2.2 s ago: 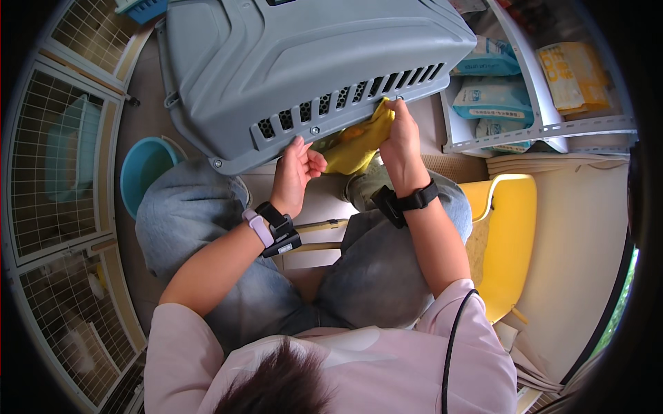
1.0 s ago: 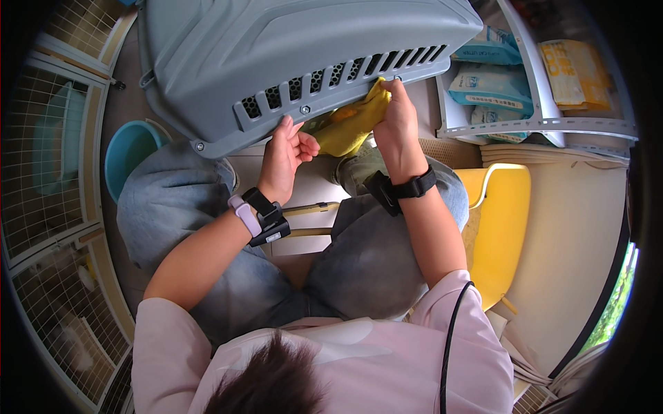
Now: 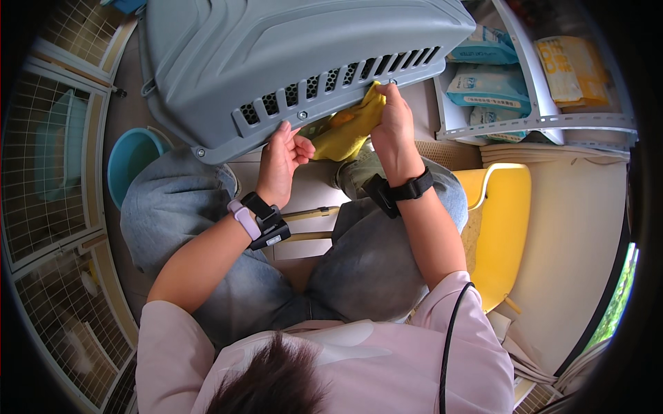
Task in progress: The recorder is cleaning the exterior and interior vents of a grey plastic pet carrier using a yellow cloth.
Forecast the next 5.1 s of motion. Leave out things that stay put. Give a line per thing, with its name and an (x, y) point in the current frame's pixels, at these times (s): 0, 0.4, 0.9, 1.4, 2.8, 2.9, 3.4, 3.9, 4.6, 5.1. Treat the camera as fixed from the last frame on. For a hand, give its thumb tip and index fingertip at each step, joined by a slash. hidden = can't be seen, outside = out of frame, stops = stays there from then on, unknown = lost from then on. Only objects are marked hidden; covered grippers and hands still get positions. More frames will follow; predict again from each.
grey plastic pet carrier: (300, 43) (301, 44) (299, 46) (299, 52) (303, 46) (302, 48) (301, 46) (299, 47) (303, 36) (302, 26)
yellow cloth: (348, 128) (348, 129) (348, 128) (350, 127) (325, 135) (316, 139) (316, 147) (339, 136) (367, 119) (361, 123)
right hand: (380, 86)/(377, 88) (380, 86)/(373, 85) (381, 85)/(377, 88) (379, 85)/(372, 83) (336, 104)/(334, 106) (322, 111)/(327, 112) (326, 106)/(338, 105) (378, 85)/(377, 92) (408, 72)/(402, 78) (391, 78)/(380, 83)

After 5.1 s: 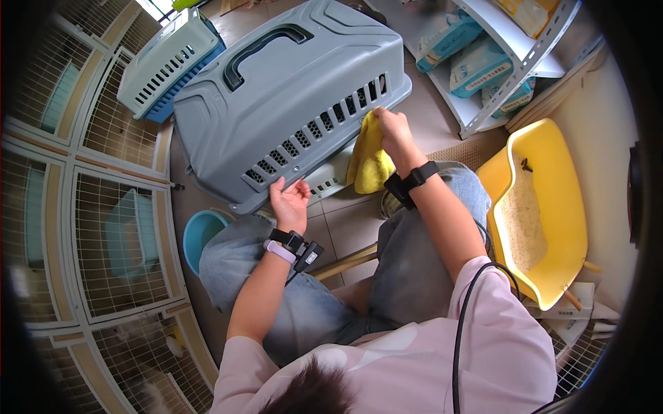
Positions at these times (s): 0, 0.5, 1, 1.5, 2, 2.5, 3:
grey plastic pet carrier: (288, 101) (291, 105) (292, 111) (291, 117) (292, 118) (291, 114) (289, 110)
yellow cloth: (369, 155) (358, 180) (359, 186) (382, 173) (382, 175) (375, 178) (356, 182)
left hand: (278, 177)/(300, 176) (258, 184)/(281, 187) (278, 178)/(287, 187) (282, 180)/(289, 188) (283, 179)/(290, 187) (284, 176)/(290, 183) (284, 170)/(293, 181)
right hand: (374, 109)/(371, 116) (367, 135)/(364, 138) (368, 144)/(367, 149) (401, 129)/(400, 131) (412, 124)/(409, 127) (394, 128)/(392, 130) (366, 136)/(363, 140)

